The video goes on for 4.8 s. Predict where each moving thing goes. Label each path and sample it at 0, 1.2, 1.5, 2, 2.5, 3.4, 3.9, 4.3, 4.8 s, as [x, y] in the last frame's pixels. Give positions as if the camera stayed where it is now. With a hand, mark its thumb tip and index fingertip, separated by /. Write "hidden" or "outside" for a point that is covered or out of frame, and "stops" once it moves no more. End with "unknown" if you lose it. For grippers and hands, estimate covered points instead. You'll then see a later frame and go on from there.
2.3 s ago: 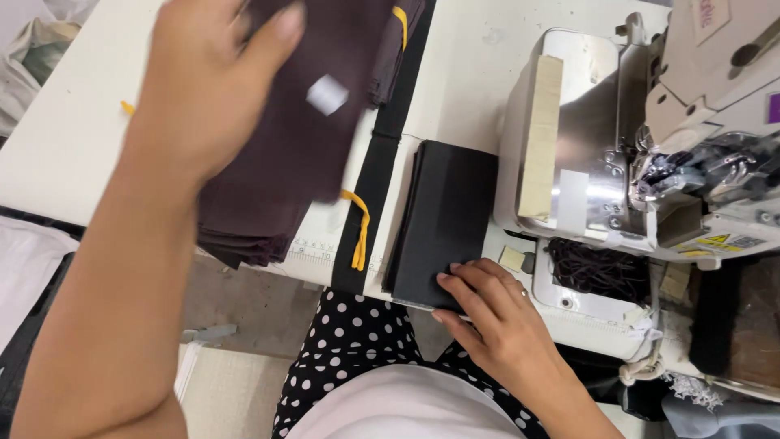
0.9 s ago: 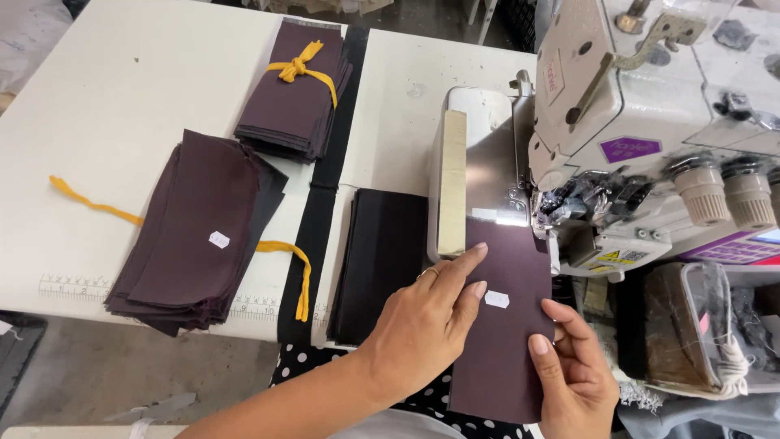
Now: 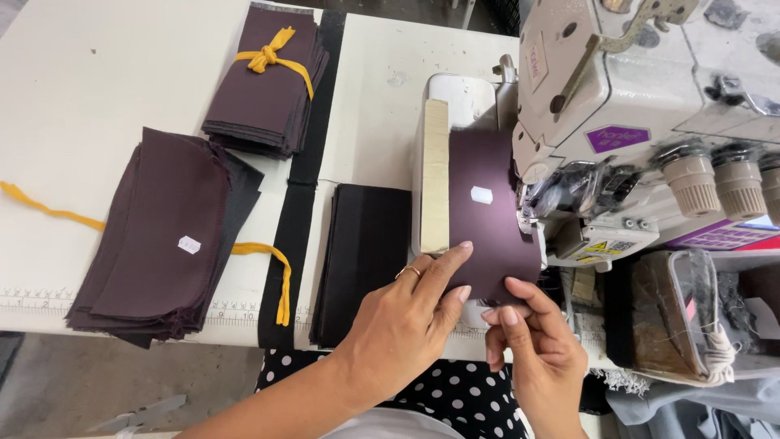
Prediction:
maroon fabric panel with black backing: [490, 217] [286, 115] [170, 211] [160, 220] stops
maroon fabric panel with black backing: [368, 254] [368, 254] [368, 254] [370, 261] [373, 260] [485, 332] [491, 312] [492, 279] [494, 216]
left hand: [462, 291]/[465, 246] [238, 52]/[229, 75] [149, 223]/[119, 185] [303, 309]/[339, 288] [330, 315]/[341, 296] [467, 297]/[464, 256] [472, 286]/[469, 232] [468, 287]/[471, 238] [465, 286]/[471, 239]
right hand: [511, 313]/[511, 283] [393, 353]/[394, 316] [370, 353]/[360, 321] [388, 333]/[377, 321] [392, 323]/[379, 317] [515, 356]/[548, 302] [522, 336]/[533, 300] [518, 327]/[519, 297] [517, 299]/[519, 268]

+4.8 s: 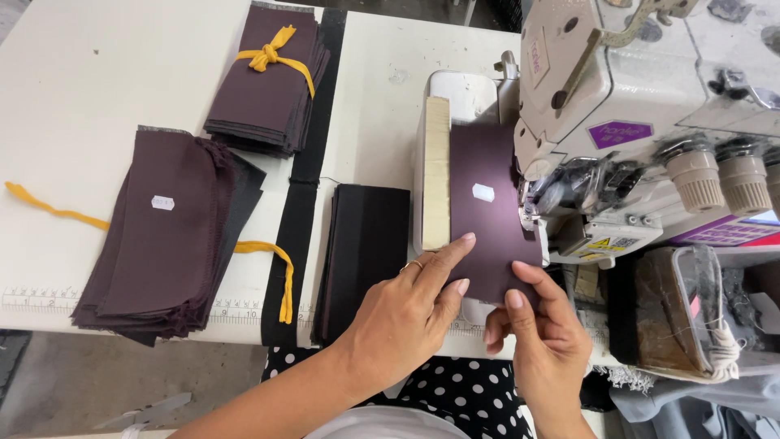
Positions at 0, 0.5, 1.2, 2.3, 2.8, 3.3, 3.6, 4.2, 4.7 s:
maroon fabric panel with black backing: [491, 215] [486, 144] [215, 145] [173, 234] stops
maroon fabric panel with black backing: [368, 256] [368, 256] [368, 256] [361, 259] [357, 261] [353, 259] [353, 260] [393, 296] [489, 329]
left hand: [461, 285]/[467, 238] [473, 159]/[466, 116] [148, 113]/[132, 78] [310, 318]/[319, 320] [338, 313]/[330, 312] [342, 312]/[331, 313] [345, 312]/[333, 310] [363, 281]/[384, 275] [471, 322]/[473, 258]
right hand: [514, 298]/[516, 267] [478, 317]/[473, 299] [376, 360]/[372, 325] [385, 323]/[375, 321] [385, 323]/[374, 322] [345, 340]/[346, 319] [346, 339]/[342, 327] [444, 367]/[445, 353] [510, 348]/[534, 300]

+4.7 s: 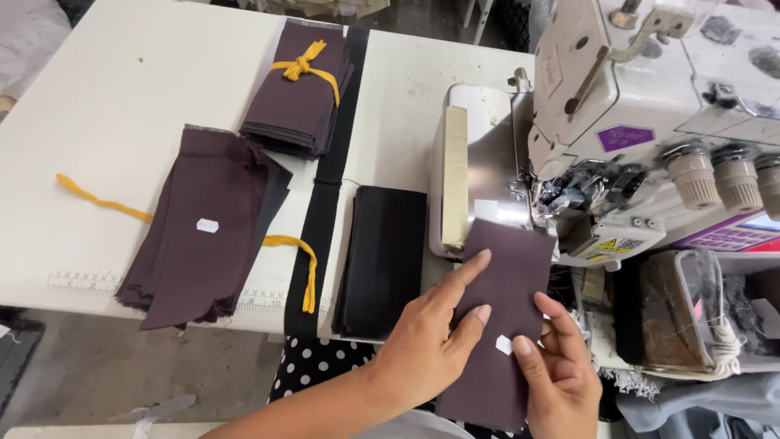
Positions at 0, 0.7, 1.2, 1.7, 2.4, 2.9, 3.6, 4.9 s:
maroon fabric panel with black backing: [500, 320] [507, 305] [508, 267] [508, 207] [504, 111] [459, 173] [335, 343] [203, 218]
left hand: [484, 311]/[487, 253] [492, 297]/[479, 229] [491, 293]/[488, 236] [482, 293]/[484, 236] [489, 88]/[470, 74] unknown
right hand: [519, 342]/[541, 298] [529, 330]/[533, 288] [528, 320]/[530, 287] [526, 296]/[526, 266] [469, 313]/[463, 297] [391, 343]/[385, 315] [489, 318]/[475, 304] [383, 327]/[380, 310]

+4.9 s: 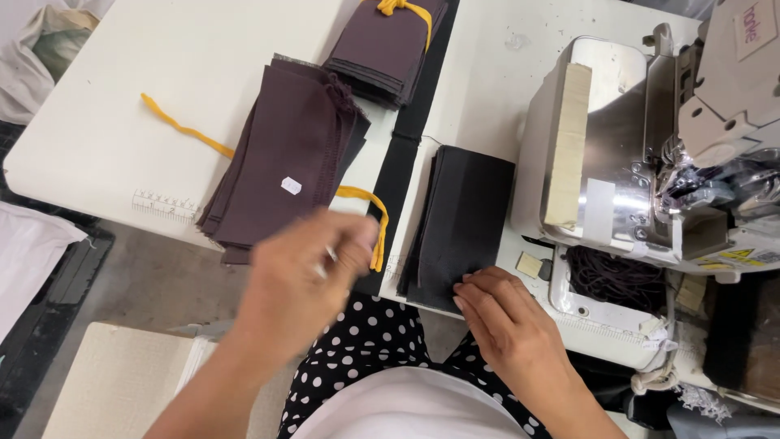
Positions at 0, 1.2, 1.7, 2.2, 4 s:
maroon fabric panel with black backing: [463, 227] [611, 320] [604, 303] [608, 290] outside
left hand: [364, 239]/[370, 233] [602, 306]/[596, 233] [602, 287]/[598, 215] [595, 289]/[602, 223] outside
right hand: [458, 305]/[458, 288] [654, 338]/[671, 300] [650, 323]/[667, 286] [624, 341]/[627, 305] [556, 291]/[553, 274]

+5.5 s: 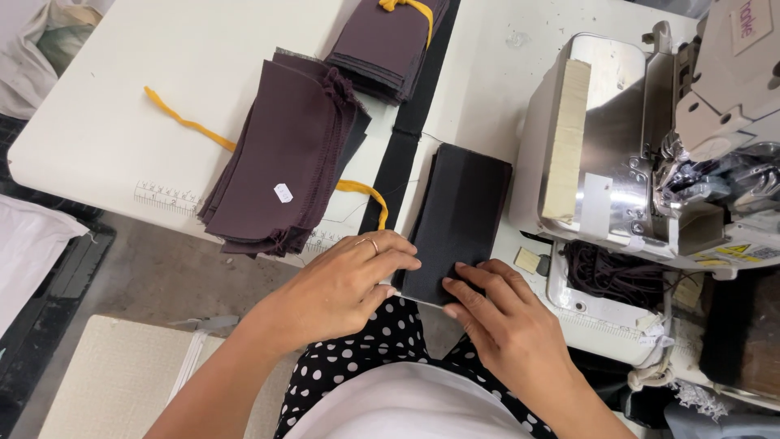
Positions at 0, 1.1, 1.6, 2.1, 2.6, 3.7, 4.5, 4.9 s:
maroon fabric panel with black backing: [457, 224] [544, 300] [598, 313] [585, 300] [588, 299] [621, 184] [596, 4] [379, 64]
left hand: [385, 287]/[415, 268] [503, 255]/[518, 259] [596, 260]/[607, 217] [580, 249]/[591, 206] [585, 250]/[594, 203] [557, 254]/[597, 218] outside [344, 24]/[323, 27]
right hand: [451, 307]/[447, 282] [545, 330]/[591, 273] [620, 337]/[662, 300] [607, 327]/[629, 287] [607, 325]/[626, 288] [629, 275]/[639, 242] [551, 287]/[549, 267] [458, 320]/[460, 285]

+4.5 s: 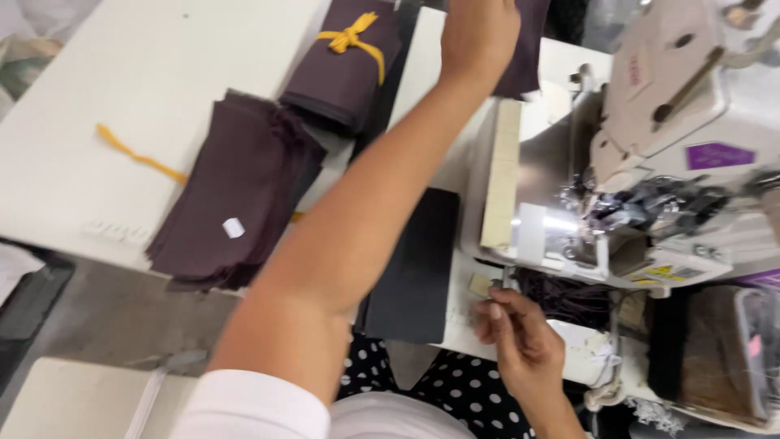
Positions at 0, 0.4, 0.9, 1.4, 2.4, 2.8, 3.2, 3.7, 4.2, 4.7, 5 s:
maroon fabric panel with black backing: [524, 49] [301, 111] [408, 420] [400, 290] [224, 189] stops
maroon fabric panel with black backing: [414, 268] [414, 268] [414, 268] [414, 268] [404, 265] [436, 310] [525, 352] [552, 329] [550, 314] [563, 282] [566, 246]
left hand: [500, 19]/[490, 8] [260, 77]/[244, 79] [388, 395]/[426, 381] [364, 288]/[384, 271] [355, 314]/[360, 302] [424, 301]/[451, 312] [490, 327]/[490, 268] [525, 329]/[530, 266] [519, 321]/[521, 255] [519, 312]/[533, 261] [518, 313]/[534, 265]
right hand: [496, 313]/[495, 293] [405, 351]/[405, 316] [556, 343]/[551, 333] [674, 295]/[652, 294] [427, 340]/[420, 318] [469, 377]/[467, 356] [555, 398]/[602, 332] [582, 349]/[586, 308] [573, 349]/[577, 309] [571, 340]/[571, 310] [570, 328]/[570, 298]

